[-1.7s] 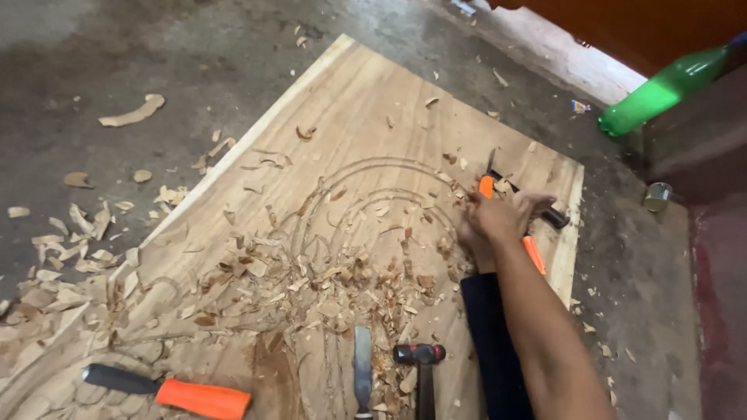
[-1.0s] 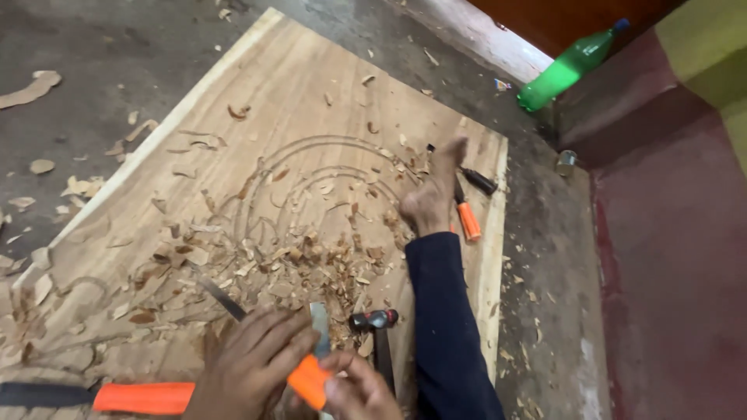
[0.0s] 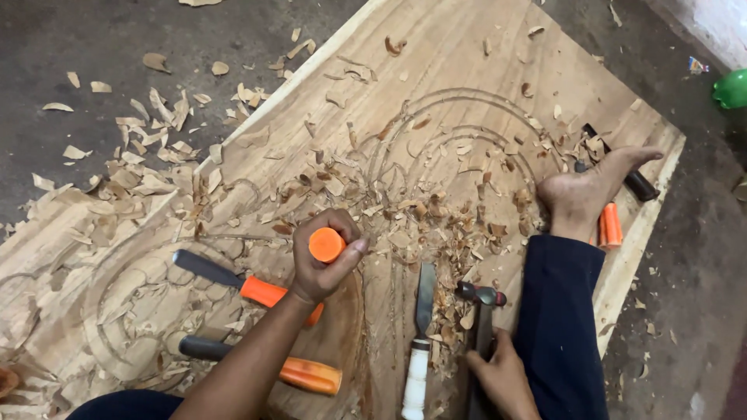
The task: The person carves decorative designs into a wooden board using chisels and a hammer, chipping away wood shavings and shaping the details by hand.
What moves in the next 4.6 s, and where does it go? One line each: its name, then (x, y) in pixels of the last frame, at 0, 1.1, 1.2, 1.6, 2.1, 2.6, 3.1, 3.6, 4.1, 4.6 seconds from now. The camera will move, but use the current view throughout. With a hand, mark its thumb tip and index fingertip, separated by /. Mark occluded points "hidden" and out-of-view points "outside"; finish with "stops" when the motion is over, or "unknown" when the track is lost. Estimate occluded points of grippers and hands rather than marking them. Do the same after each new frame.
narrow chisel with orange handle: (326, 245) (356, 246) (358, 243) (361, 242) (330, 244) (348, 269) (325, 228) (353, 268) (352, 274) (340, 266)
red ball-peen hammer: (482, 333) (560, 337) (587, 357) (430, 257) (490, 329) (499, 349) (477, 308) (513, 304) (519, 326) (514, 331)
left hand: (360, 244)/(346, 246) (381, 245)/(371, 247) (386, 241)/(376, 243) (393, 250)/(392, 235) (362, 234)/(348, 240) (380, 252)/(366, 257) (362, 229)/(351, 235) (384, 250)/(369, 259) (386, 256)/(371, 263) (373, 250)/(359, 254)
right hand: (470, 356)/(490, 334) (508, 355)/(555, 323) (499, 335)/(533, 302) (435, 294)/(456, 246) (471, 357)/(498, 312) (478, 375)/(496, 340) (462, 336)/(486, 297) (495, 317)/(521, 279) (497, 354)/(532, 303) (490, 360)/(522, 309)

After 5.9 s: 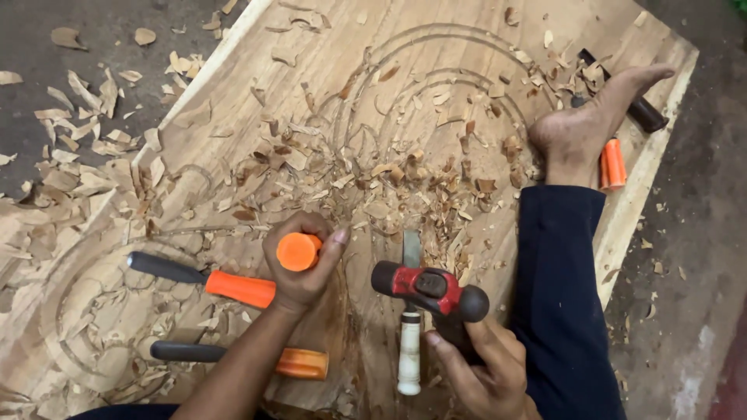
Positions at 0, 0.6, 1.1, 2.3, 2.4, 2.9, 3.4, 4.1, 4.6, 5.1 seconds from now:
narrow chisel with orange handle: (299, 251) (333, 286) (306, 264) (335, 276) (344, 264) (439, 306) (456, 156) (466, 147) stops
red ball-peen hammer: (447, 315) (398, 325) (444, 318) (482, 277) stops
flat chisel with white handle: (411, 316) (411, 316) (411, 316) (411, 316) (411, 316) (411, 316) (411, 316) (426, 313) (425, 337) (361, 366)
large gouge with red-orange handle: (210, 280) (210, 280) (210, 280) (210, 280) (210, 280) (210, 280) (232, 298) (258, 314) (143, 276) (143, 276)
left hand: (341, 231)/(324, 243) (374, 261)/(355, 268) (349, 247)/(332, 258) (367, 262)/(345, 256) (356, 285)/(357, 257) (382, 355)/(404, 344) (265, 386)/(268, 368) (285, 321)/(278, 282) (319, 294)/(329, 255) (355, 319)/(348, 329)
right hand: (434, 336)/(462, 291) (420, 343)/(424, 311) (435, 338)/(465, 294) (469, 277)/(481, 244) (467, 280)/(476, 253) (440, 291)/(426, 277) (466, 185)/(465, 153) (413, 330)/(439, 292) (407, 377)/(422, 334) (370, 402)/(369, 368)

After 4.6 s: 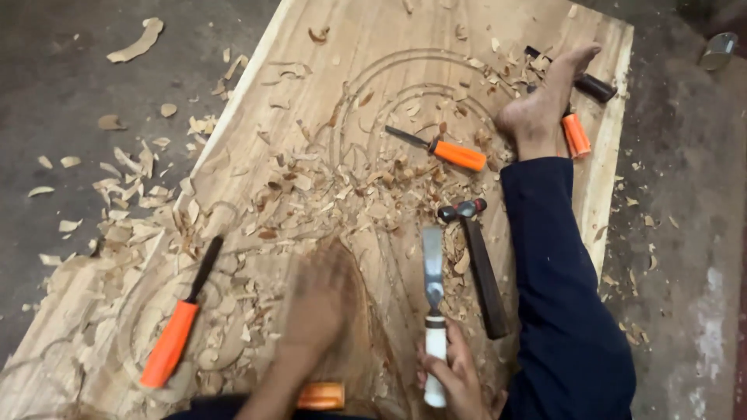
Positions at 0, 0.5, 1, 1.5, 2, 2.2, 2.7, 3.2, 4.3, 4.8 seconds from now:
flat chisel with white handle: (434, 318) (386, 362) (390, 357) (385, 346) (382, 324) (387, 338) (387, 336) (389, 329) (387, 315) (376, 320)
left hand: (334, 295)/(337, 259) (371, 316)/(366, 327) (373, 303)/(367, 317) (369, 296)/(363, 310) (363, 283)/(361, 298) (364, 288)/(362, 301) (365, 290)/(362, 304) (365, 287)/(364, 298) (357, 281)/(355, 297) (347, 284)/(352, 293)
right hand: (424, 357)/(433, 319) (401, 398)/(395, 369) (402, 391)/(395, 358) (392, 379)/(387, 349) (396, 361)/(393, 335) (398, 370)/(389, 342) (402, 369)/(392, 342) (405, 359)/(395, 335) (415, 345)/(402, 323) (397, 356)/(389, 332)

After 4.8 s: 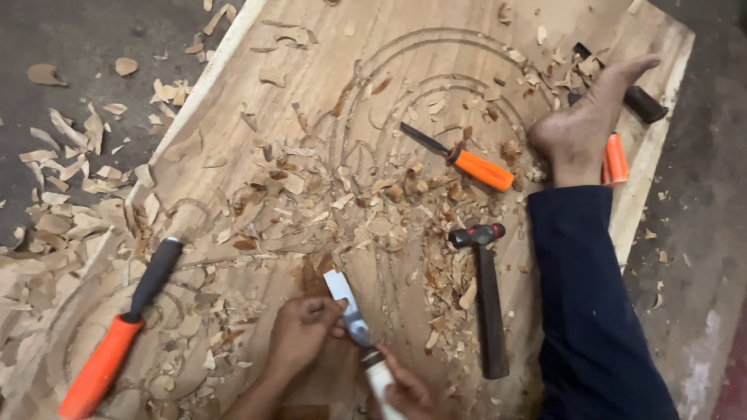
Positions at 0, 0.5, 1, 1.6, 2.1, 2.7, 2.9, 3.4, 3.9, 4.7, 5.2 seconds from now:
narrow chisel with orange handle: (459, 159) (459, 159) (457, 167) (346, 354) (340, 351) (332, 350) (332, 344) (311, 349) (376, 335) (365, 329) (360, 339)
flat chisel with white handle: (370, 355) (407, 316) (425, 307) stops
left hand: (340, 307)/(345, 316) (340, 319)/(340, 297) (329, 327)/(320, 280) (342, 327)/(335, 338) (340, 316)/(336, 323) (336, 312)/(337, 319) (336, 306)/(338, 315) (307, 307)/(321, 311) (352, 304)/(356, 315) (347, 296)/(361, 297) (353, 316)/(348, 330)
right hand: (389, 391)/(381, 358) (407, 360)/(418, 332) (465, 207)/(482, 167) (551, 112)/(645, 74) (576, 74)/(674, 62) (579, 105)/(669, 65) (570, 124)/(671, 72) (570, 132)/(671, 84) (382, 370)/(374, 323) (376, 365)/(377, 318) (358, 378)/(369, 334)

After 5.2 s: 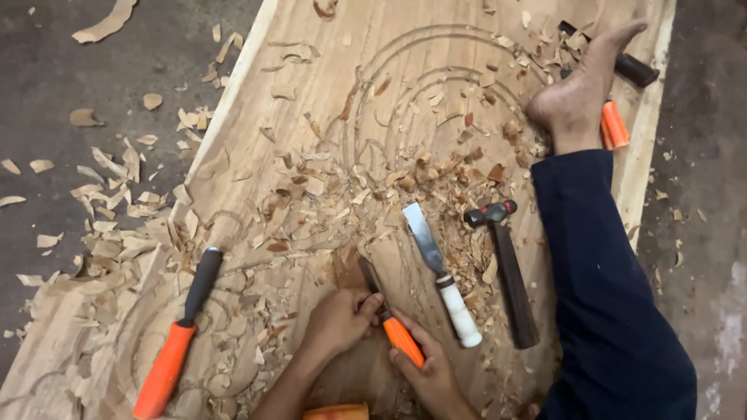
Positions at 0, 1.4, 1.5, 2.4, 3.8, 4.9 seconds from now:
narrow chisel with orange handle: (389, 320) (400, 319) (401, 314) (439, 307) (453, 250) (453, 250)
flat chisel with white handle: (444, 280) (444, 280) (444, 280) (444, 280) (396, 335) (397, 331)
left hand: (381, 296)/(377, 311) (379, 290)/(379, 303) (378, 287)/(380, 301) (400, 311)/(400, 318) (378, 319)/(383, 315) (364, 306)/(375, 311)
right hand: (392, 354)/(397, 313) (417, 331)/(406, 304) (417, 326)/(404, 298) (465, 329)/(450, 290) (409, 365)/(404, 326) (427, 364)/(412, 328)

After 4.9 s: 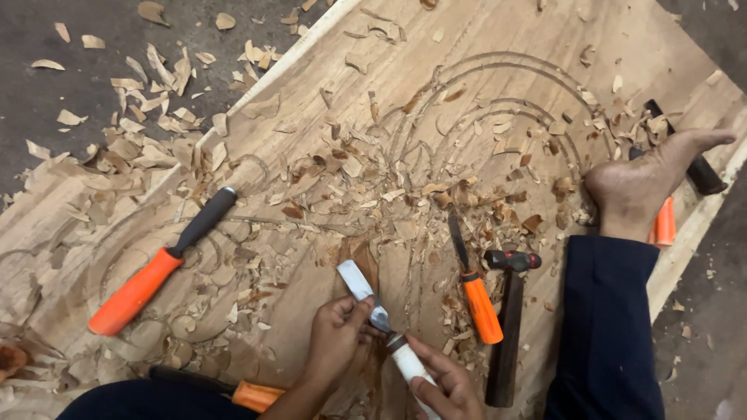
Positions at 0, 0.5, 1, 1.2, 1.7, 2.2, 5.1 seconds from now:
flat chisel with white handle: (393, 339) (371, 345) (365, 352) (363, 348) (345, 330) (356, 341) (347, 341)
left hand: (369, 303)/(378, 312) (355, 298)/(366, 309) (352, 305)/(366, 317) (351, 301)/(363, 310) (336, 279)/(348, 289) (344, 304)/(357, 316) (351, 283)/(358, 301)
right hand: (413, 384)/(408, 342) (381, 392)/(386, 348) (371, 401)/(378, 357) (395, 403)/(403, 369) (367, 406)/(368, 381) (355, 394)/(364, 348) unknown

